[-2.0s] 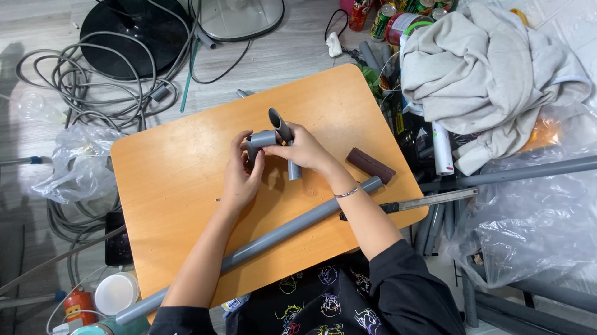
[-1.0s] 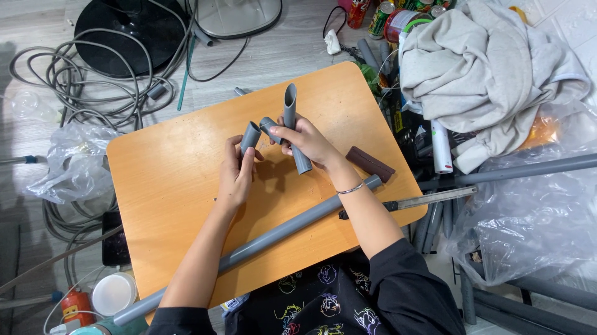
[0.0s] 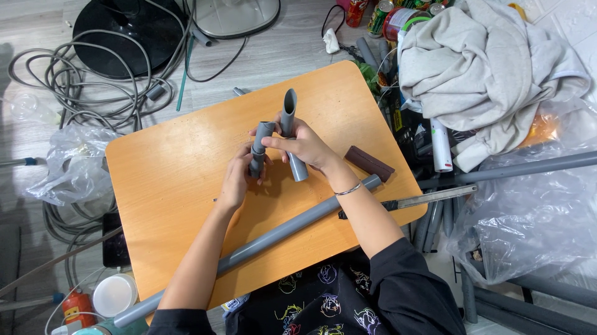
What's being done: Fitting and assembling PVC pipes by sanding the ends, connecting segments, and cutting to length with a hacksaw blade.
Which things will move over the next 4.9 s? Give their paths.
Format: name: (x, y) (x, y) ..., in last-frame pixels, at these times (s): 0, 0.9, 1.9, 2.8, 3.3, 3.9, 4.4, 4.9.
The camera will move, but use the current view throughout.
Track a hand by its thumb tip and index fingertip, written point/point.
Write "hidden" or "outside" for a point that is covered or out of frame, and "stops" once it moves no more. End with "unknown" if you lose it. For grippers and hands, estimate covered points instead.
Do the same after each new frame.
gray PVC pipe with slanted end: (289, 135) (284, 143) (316, 113) (289, 140) (292, 149) (296, 131) (282, 140) (271, 138)
short gray PVC pipe piece: (257, 165) (253, 168) (266, 175) (257, 172) (261, 170) (263, 176) (264, 176) (256, 178)
gray PVC elbow fitting: (263, 136) (257, 141) (277, 155) (266, 155) (269, 161) (270, 161) (271, 162) (262, 162)
left hand: (247, 155)/(263, 145) (236, 140)/(264, 150) (271, 159)/(279, 160) (257, 154)/(268, 150) (266, 164)/(272, 156) (259, 165)/(273, 153) (261, 165)/(274, 155) (245, 153)/(267, 146)
right hand: (260, 139)/(275, 130) (259, 145)/(271, 139) (310, 93)/(312, 103) (268, 141)/(258, 145) (271, 155)/(257, 151) (315, 79)/(315, 78) (279, 92)/(279, 98) (246, 175)/(247, 127)

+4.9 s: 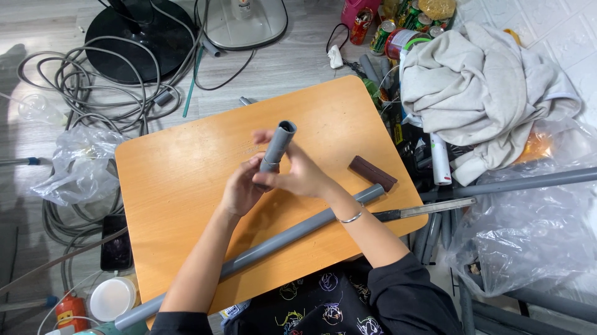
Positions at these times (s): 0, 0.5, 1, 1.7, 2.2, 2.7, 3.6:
gray PVC pipe with slanted end: (278, 146) (260, 138) (288, 174) (397, 184) (393, 205) hidden hidden
short gray PVC pipe piece: (262, 184) hidden hidden (372, 186) (370, 195) hidden hidden
gray PVC elbow fitting: (269, 168) (265, 165) (313, 158) (387, 188) (383, 200) hidden hidden
left hand: (251, 160)/(273, 154) (237, 163)/(255, 152) (248, 159)/(261, 153) (311, 202)/(316, 189) (365, 315)/(376, 305) (369, 281)/(383, 269) (315, 314)/(326, 308)
right hand: (254, 180)/(257, 135) (247, 174)/(257, 163) (295, 153)/(309, 143) (381, 175)/(385, 171) (380, 203)/(379, 193) (399, 262)/(411, 250) (365, 220)/(358, 204)

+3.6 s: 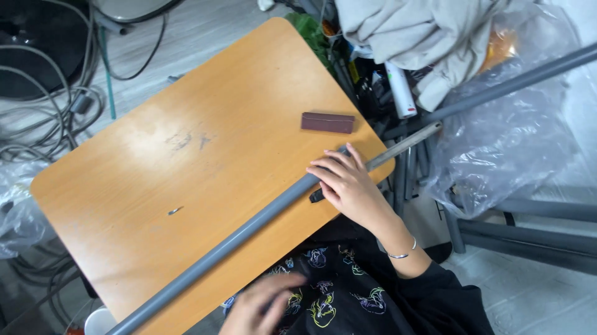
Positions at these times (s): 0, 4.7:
folded maroon sandpaper: (327, 123) (294, 255)
right hand: (323, 184)/(310, 169) (311, 253)/(298, 247)

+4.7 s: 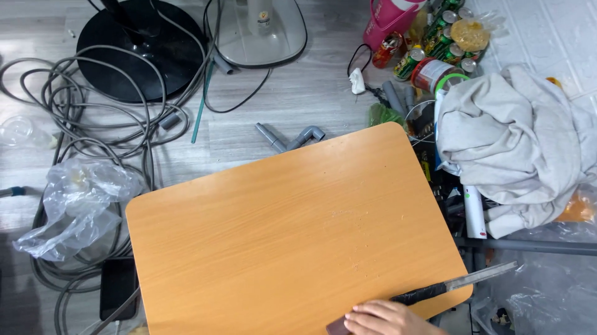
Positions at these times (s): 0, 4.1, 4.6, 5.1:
folded maroon sandpaper: (340, 327) (313, 207) (298, 232) (403, 127)
right hand: (362, 331)/(349, 321) (326, 206)/(320, 205) (312, 233)/(306, 227) (404, 137)/(407, 119)

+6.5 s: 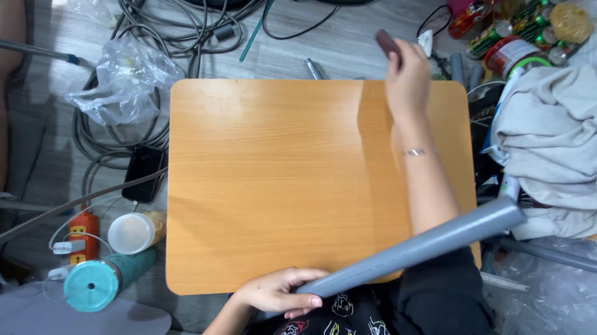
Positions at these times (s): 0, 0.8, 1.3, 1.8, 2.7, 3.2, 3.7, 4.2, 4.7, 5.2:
long gray PVC pipe: (373, 267) outside outside outside (316, 243) (294, 231) (299, 196) (276, 162) (273, 151) (273, 151)
folded maroon sandpaper: (389, 47) (401, 143) (323, 319) (377, 298) (518, 219) (518, 219) (518, 219) (518, 219) (518, 219) (546, 202)
hacksaw blade with black taped handle: (490, 279) (490, 279) (490, 279) (490, 279) (490, 279) (482, 313) outside (448, 172) (496, 192) outside
left hand: (316, 303)/(338, 286) outside outside outside (294, 288)/(293, 253) (286, 247)/(286, 222) (300, 200)/(311, 178) (297, 165)/(295, 143) (376, 207)/(394, 195) (490, 189)/(492, 173)
right hand: (393, 55)/(393, 39) (406, 152)/(397, 128) (314, 310)/(300, 302) (341, 295)/(334, 276) (416, 271)/(420, 245) (398, 275)/(399, 263) outside (495, 250)/(482, 220) (437, 244)/(436, 218) (520, 260)/(542, 237)

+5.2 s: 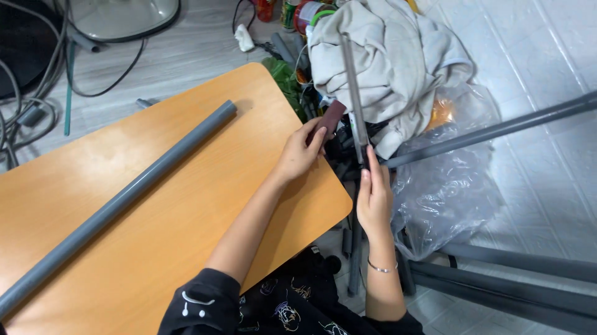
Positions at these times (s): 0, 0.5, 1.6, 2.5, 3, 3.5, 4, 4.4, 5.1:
folded maroon sandpaper: (327, 122) (318, 116) (310, 111) (304, 102) (306, 104) (313, 108) (303, 142) (195, 221) (201, 235)
hacksaw blade with black taped handle: (357, 112) (322, 110) (321, 117) (349, 128) (333, 129) (346, 130) (341, 114) (243, 147) (224, 151)
left hand: (324, 131)/(323, 118) (307, 122)/(312, 112) (300, 118)/(305, 109) (298, 121)/(296, 104) (297, 123)/(296, 105) (299, 125)/(300, 108) (290, 156)/(293, 138) (202, 222)/(206, 206) (235, 249)/(225, 245)
right hand: (365, 172)/(367, 146) (343, 162)/(341, 141) (349, 161)/(340, 163) (355, 157)/(353, 146) (351, 156)/(350, 140) (349, 154)/(348, 138) (342, 164)/(334, 159) (270, 202)/(263, 202) (249, 218)/(266, 206)

